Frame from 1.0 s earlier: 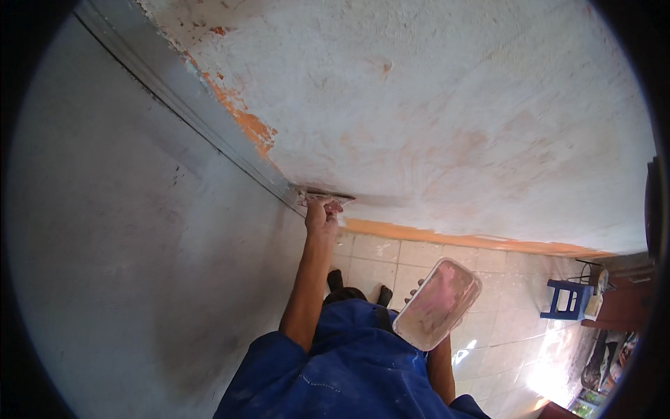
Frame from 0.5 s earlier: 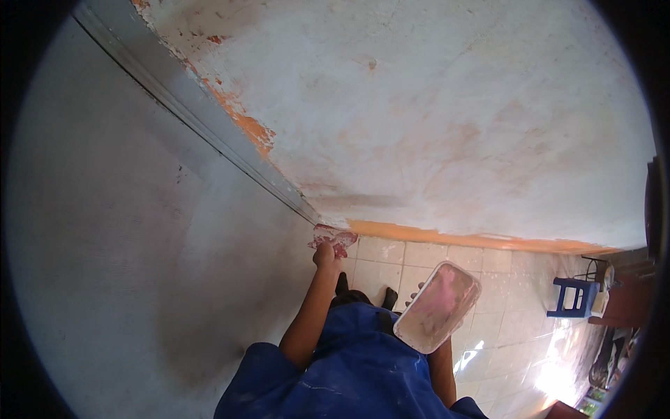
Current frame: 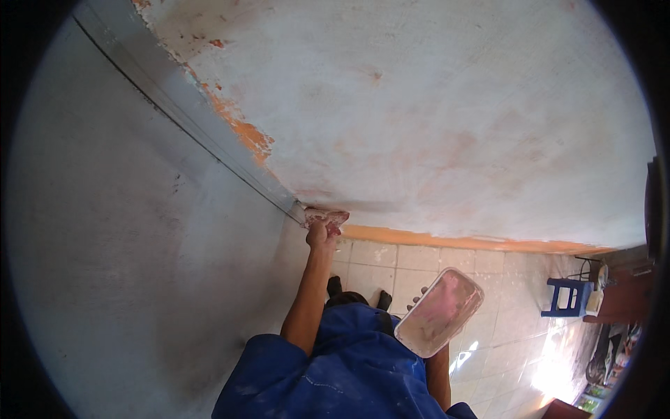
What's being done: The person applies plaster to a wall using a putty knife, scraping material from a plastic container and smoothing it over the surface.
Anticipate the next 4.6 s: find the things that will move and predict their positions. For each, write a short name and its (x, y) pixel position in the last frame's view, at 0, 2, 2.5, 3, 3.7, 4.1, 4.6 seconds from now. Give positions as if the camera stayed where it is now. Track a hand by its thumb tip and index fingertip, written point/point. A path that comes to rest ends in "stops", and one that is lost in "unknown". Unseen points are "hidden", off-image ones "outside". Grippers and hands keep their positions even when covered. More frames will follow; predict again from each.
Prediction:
red putty knife: (327, 218) (327, 210) (341, 227) (331, 208) (319, 233) (329, 222) (324, 212)
left hand: (328, 217)/(325, 215) (327, 212)/(323, 207) (340, 227)/(337, 225) (333, 204)/(332, 201) (319, 234)/(313, 230) (331, 221)/(326, 221) (326, 210)/(323, 208)

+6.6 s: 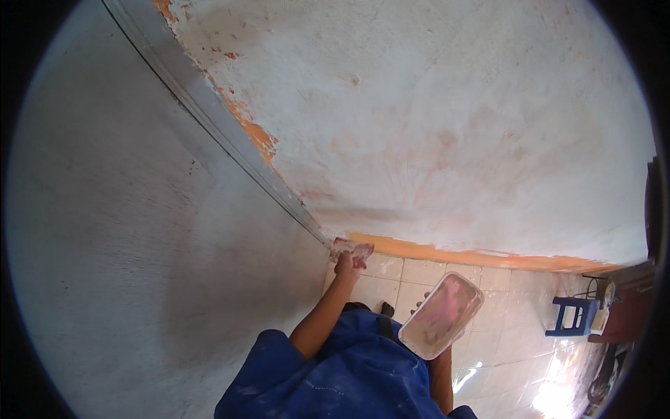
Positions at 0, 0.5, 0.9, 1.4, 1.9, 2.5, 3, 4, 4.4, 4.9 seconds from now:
red putty knife: (353, 251) (348, 226) (346, 220) (348, 239) (344, 228) (341, 218) (336, 210) (320, 219) (313, 193) (306, 172)
left hand: (353, 251)/(352, 247) (349, 224)/(349, 222) (350, 218)/(349, 213) (348, 241)/(343, 235) (335, 230)/(335, 228) (345, 216)/(346, 209) (339, 208)/(336, 202) (320, 218)/(317, 212) (307, 191)/(304, 184) (292, 157)/(286, 156)

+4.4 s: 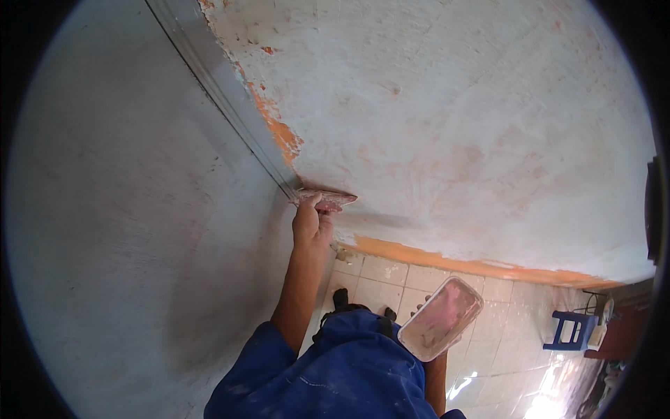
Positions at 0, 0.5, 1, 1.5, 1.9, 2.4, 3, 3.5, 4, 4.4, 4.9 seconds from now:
red putty knife: (326, 198) (321, 179) (282, 148) (326, 213) (324, 185) (295, 145) (329, 182) (327, 188) (330, 199) (330, 187) (338, 200)
left hand: (320, 196)/(318, 189) (309, 165)/(303, 163) (262, 158)/(256, 144) (325, 217)/(320, 206) (328, 176)/(322, 171) (284, 145)/(276, 133) (328, 188)/(322, 178) (323, 190)/(315, 185) (330, 203)/(324, 190) (330, 186)/(322, 180) (334, 201)/(331, 192)

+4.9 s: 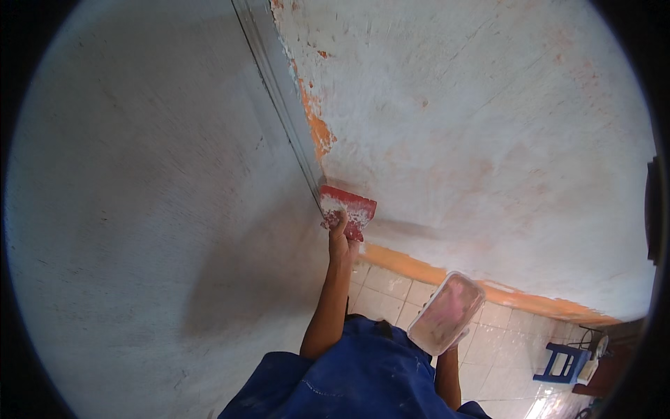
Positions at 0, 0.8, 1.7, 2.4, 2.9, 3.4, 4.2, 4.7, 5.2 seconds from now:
red putty knife: (347, 211) (354, 228) (410, 301) (423, 299) (421, 316) (418, 319) (400, 323) (394, 318) (393, 317)
plastic plaster container: hidden hidden hidden (422, 313) (423, 314) (415, 318) (406, 325) stops
left hand: (343, 211)/(340, 202) (350, 230)/(346, 226) (406, 308)/(402, 298) (418, 308)/(416, 293) (417, 322)/(406, 313) (414, 325)/(408, 314) (394, 326)/(392, 320) (391, 312)/(390, 309) (399, 331)/(393, 311)

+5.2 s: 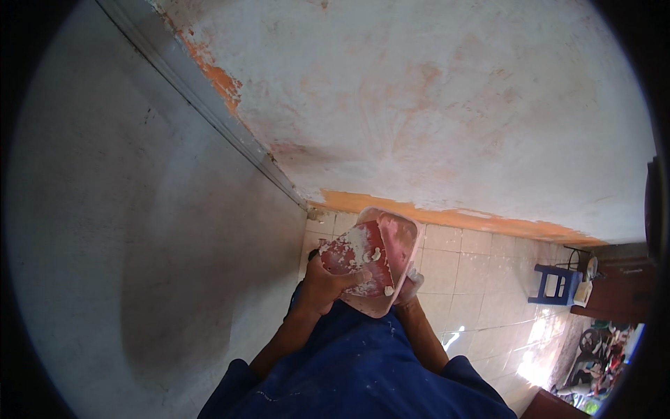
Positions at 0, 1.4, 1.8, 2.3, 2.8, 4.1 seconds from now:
red putty knife: (359, 257) (359, 205) (389, 202) (398, 199) (408, 192) (417, 181)
plastic plaster container: (381, 262) (432, 257) (460, 246) (468, 241) (476, 233) (486, 243)
left hand: (367, 272)/(359, 250) (355, 211)/(357, 206) (387, 205)/(386, 203) (396, 202)/(395, 199) (411, 191)/(409, 192) (426, 187)/(421, 184)
right hand: (412, 269)/(388, 244) (455, 267)/(440, 244) (483, 251)/(467, 236) (491, 244)/(473, 230) (498, 240)/(478, 223) (506, 242)/(485, 227)

